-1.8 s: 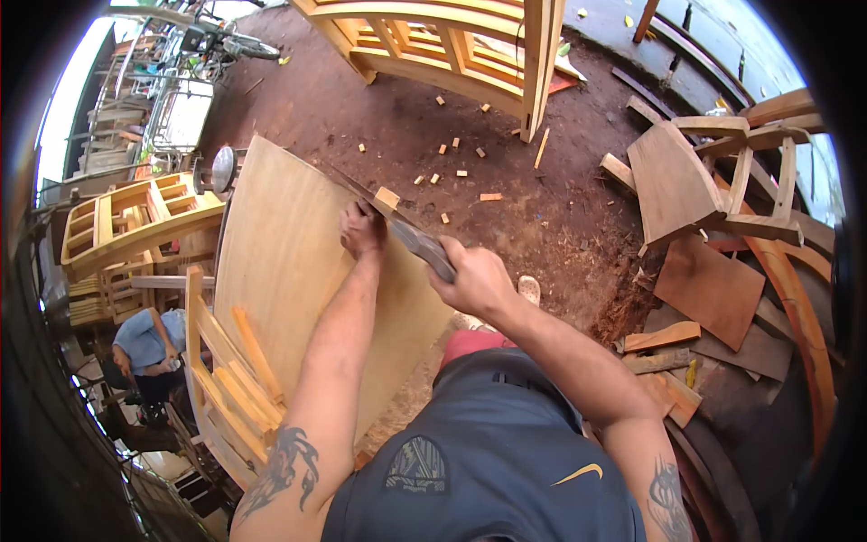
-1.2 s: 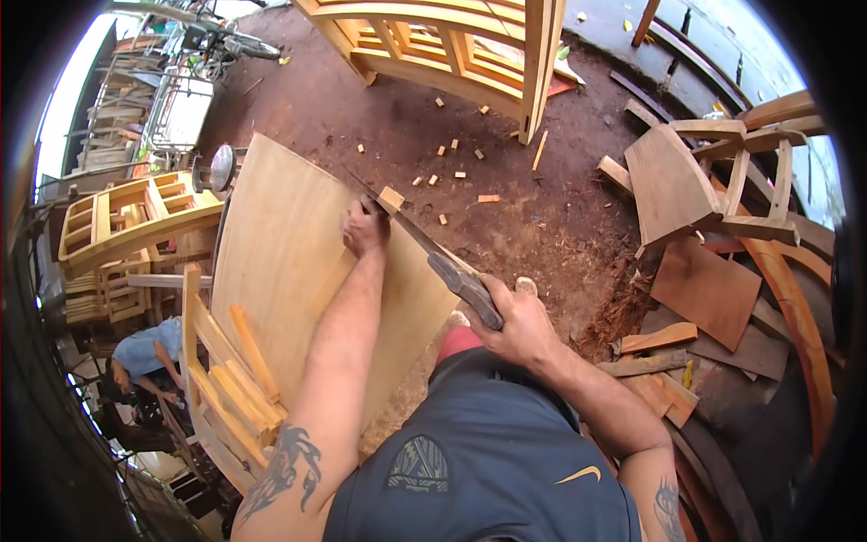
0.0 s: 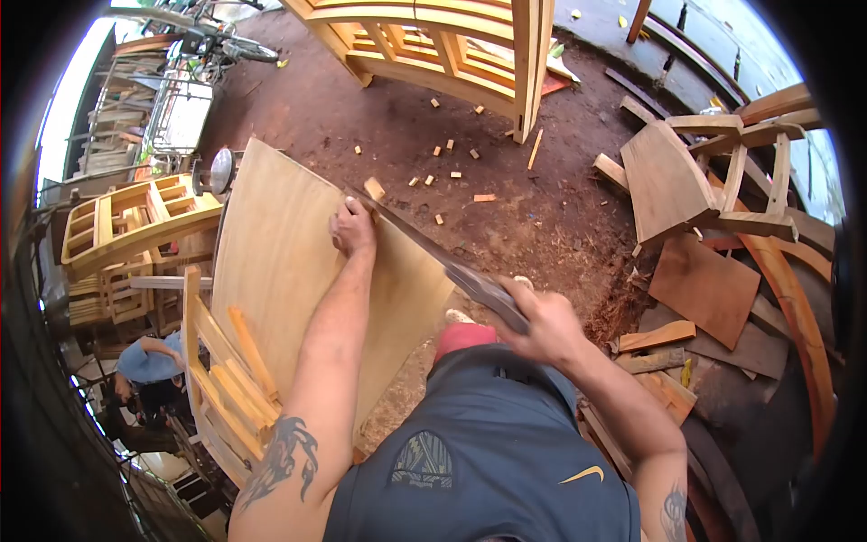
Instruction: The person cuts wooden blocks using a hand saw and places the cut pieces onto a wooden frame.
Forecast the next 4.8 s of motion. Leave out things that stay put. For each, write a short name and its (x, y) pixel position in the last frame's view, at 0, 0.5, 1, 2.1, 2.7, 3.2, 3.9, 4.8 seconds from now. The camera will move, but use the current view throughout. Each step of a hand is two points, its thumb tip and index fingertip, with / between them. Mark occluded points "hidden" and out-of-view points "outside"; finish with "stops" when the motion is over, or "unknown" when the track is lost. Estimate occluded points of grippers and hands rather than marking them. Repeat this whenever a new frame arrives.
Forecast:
hand saw: (444, 260) (565, 273) hidden hidden (520, 298) (519, 298) (404, 269) (484, 250)
short wooden batten: (349, 230) (343, 243) (326, 280) (217, 406) (217, 405) (225, 411) stops
orange wooden batten: (252, 352) (252, 352) (252, 352) (252, 352) (252, 352) (252, 352) (260, 339) (342, 246)
left hand: (350, 198)/(350, 209) (372, 219)/(347, 214) (349, 284)/(327, 280) (229, 397)/(225, 407) (227, 398)/(225, 405) (234, 357)/(220, 356) (266, 345)/(251, 338) (338, 262)/(329, 245)
right hand: (498, 320)/(505, 286) (572, 293)/(584, 291) (584, 316)/(593, 321) (511, 326)/(521, 323) (529, 308)/(553, 307) (530, 313)/(551, 310) (422, 312)/(430, 282) (509, 309)/(527, 284)

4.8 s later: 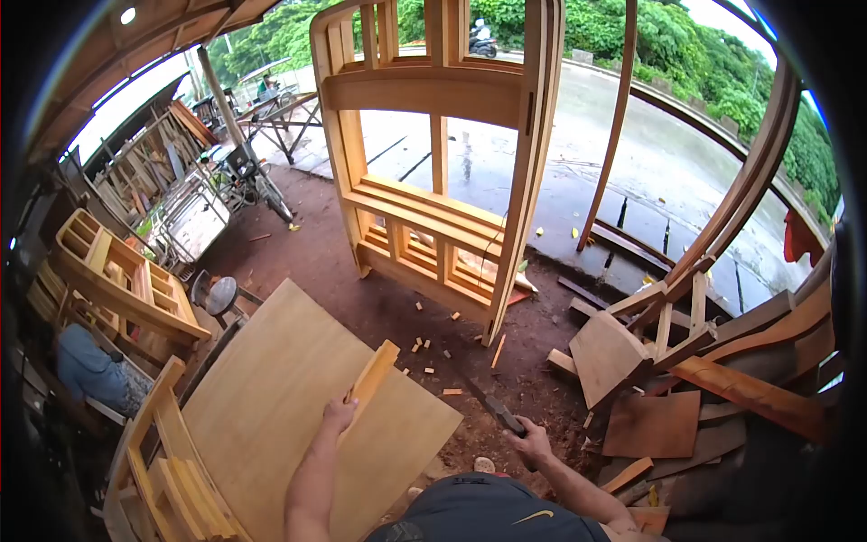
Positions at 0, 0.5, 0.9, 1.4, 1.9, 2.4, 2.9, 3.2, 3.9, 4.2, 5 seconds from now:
hand saw: (484, 396) (493, 379) (489, 372) (487, 373) (475, 389) (463, 342) (452, 343) (450, 349) (429, 373) (424, 387) (471, 373)
left hand: (356, 401)/(348, 387) (371, 395)/(355, 379) (376, 388)/(364, 374) (375, 361)/(363, 355) (401, 376)/(385, 358) (454, 361)/(463, 360) (448, 354)/(451, 355) (414, 339)/(418, 344) (324, 309)/(331, 312) (270, 309)/(277, 312) (345, 380)/(327, 368)
right hand: (504, 434)/(513, 420) (517, 415)/(521, 393) (521, 407)/(524, 387) (522, 414)/(525, 393) (511, 427)/(513, 401) (542, 397)/(527, 382) (545, 402)/(525, 396) (547, 405)/(525, 398) (550, 416)/(527, 413) (549, 422)/(526, 419) (534, 417)/(529, 397)

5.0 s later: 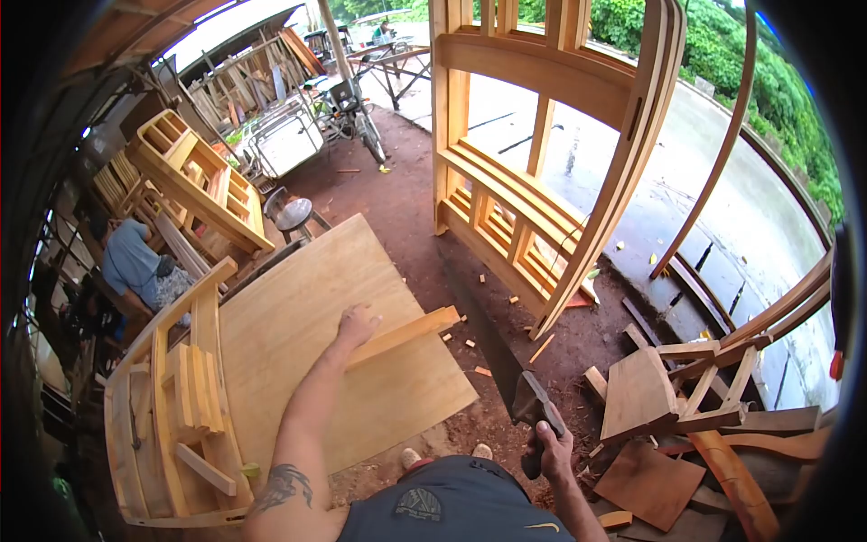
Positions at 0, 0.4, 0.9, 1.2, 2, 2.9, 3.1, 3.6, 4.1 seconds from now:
hand saw: (499, 355) (503, 361) (504, 372) (506, 369) (502, 372) (486, 375) (485, 375) (481, 377) (480, 381)
orange wooden batten: (398, 337) (400, 338) (401, 339) (400, 339) (401, 335) (430, 330) (430, 330) (430, 327) (422, 325)
left hand: (380, 322)/(367, 305) (420, 344)/(411, 320) (426, 342)/(419, 317) (427, 341)/(420, 317) (440, 335)/(430, 313) (441, 334)/(428, 317) stops
right hand: (540, 423)/(545, 402) (534, 424)/(542, 403) (524, 426)/(539, 399) (520, 426)/(535, 399) (522, 425)/(532, 404) (501, 424)/(514, 397) (500, 425)/(513, 398) (494, 423)/(508, 398) (493, 426)/(507, 400)

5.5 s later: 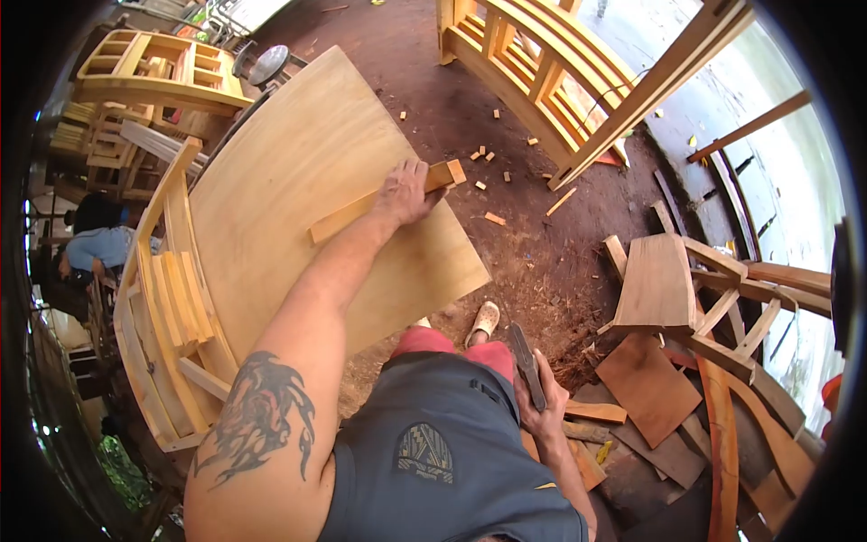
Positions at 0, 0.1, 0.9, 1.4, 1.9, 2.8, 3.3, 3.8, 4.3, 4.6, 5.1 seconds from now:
hand saw: (508, 314) (498, 290) (490, 263) (499, 288) (468, 206) (496, 267) (466, 194) (515, 300) (488, 244) (505, 284) (475, 219)
right hand: (519, 379)/(538, 348) (510, 355)/(528, 324) (499, 327)/(517, 294) (514, 365)/(532, 332) (478, 260)/(493, 229) (512, 337)/(530, 304) (473, 240)/(489, 211) (530, 369)/(547, 337) (500, 304)/(518, 273) (517, 347)/(535, 313) (482, 270)/(500, 242)

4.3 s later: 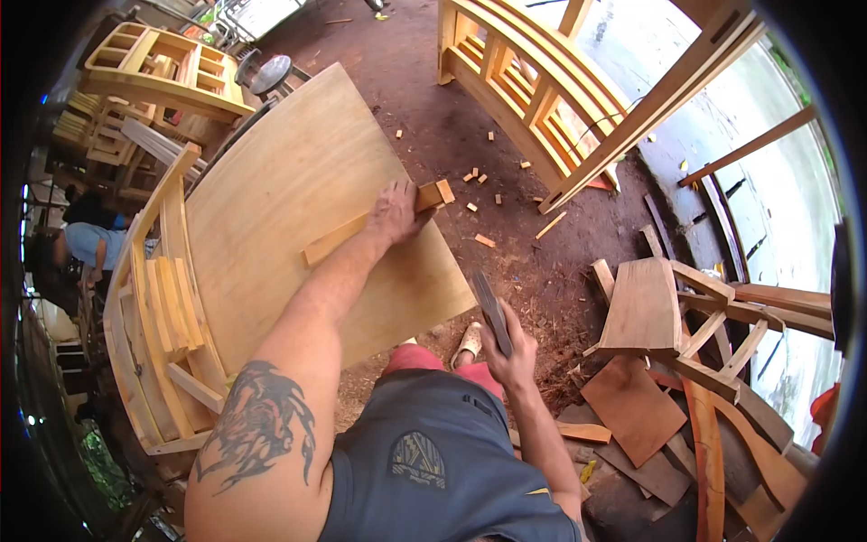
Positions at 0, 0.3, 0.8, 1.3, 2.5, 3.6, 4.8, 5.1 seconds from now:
hand saw: (475, 271) (490, 310) (463, 246) (492, 326) (459, 227) (502, 334) (451, 210) (498, 328)
right hand: (485, 328)/(503, 300) (500, 370)/(519, 338) (469, 296)/(487, 269) (500, 390)/(520, 361) (465, 276)/(484, 249) (511, 403)/(531, 372) (455, 252)/(473, 226) (507, 398)/(529, 366)

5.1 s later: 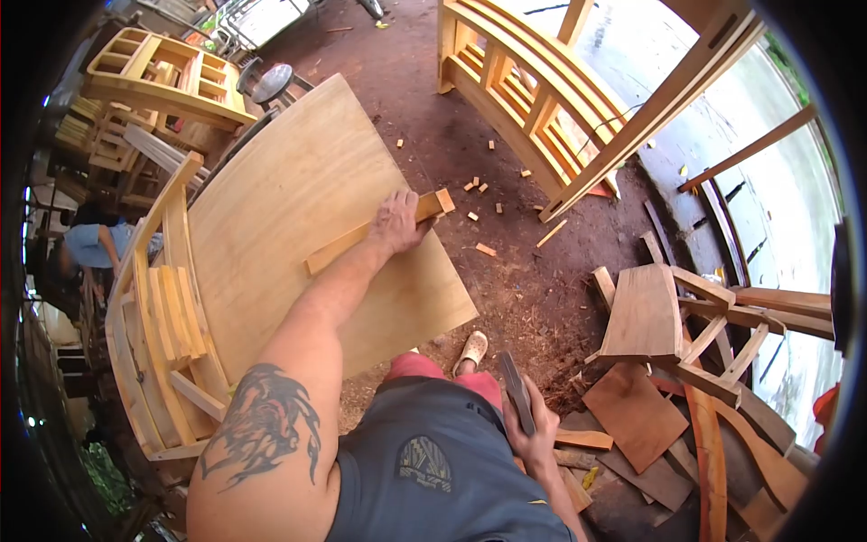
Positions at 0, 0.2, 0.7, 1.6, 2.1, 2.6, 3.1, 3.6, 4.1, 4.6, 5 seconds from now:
hand saw: (499, 339) (483, 312) (475, 287) (494, 330) (454, 215) (449, 208) (487, 310) (472, 254) (453, 211) (499, 321) (463, 229)
right hand: (508, 407)/(529, 376) (497, 377)/(516, 346) (483, 346)/(502, 318) (507, 406)/(532, 376) (461, 269)/(479, 244) (452, 266)/(473, 245) (496, 400)/(525, 366) (478, 325)/(502, 296) (464, 273)/(480, 253) (509, 414)/(537, 379) (473, 281)/(492, 257)

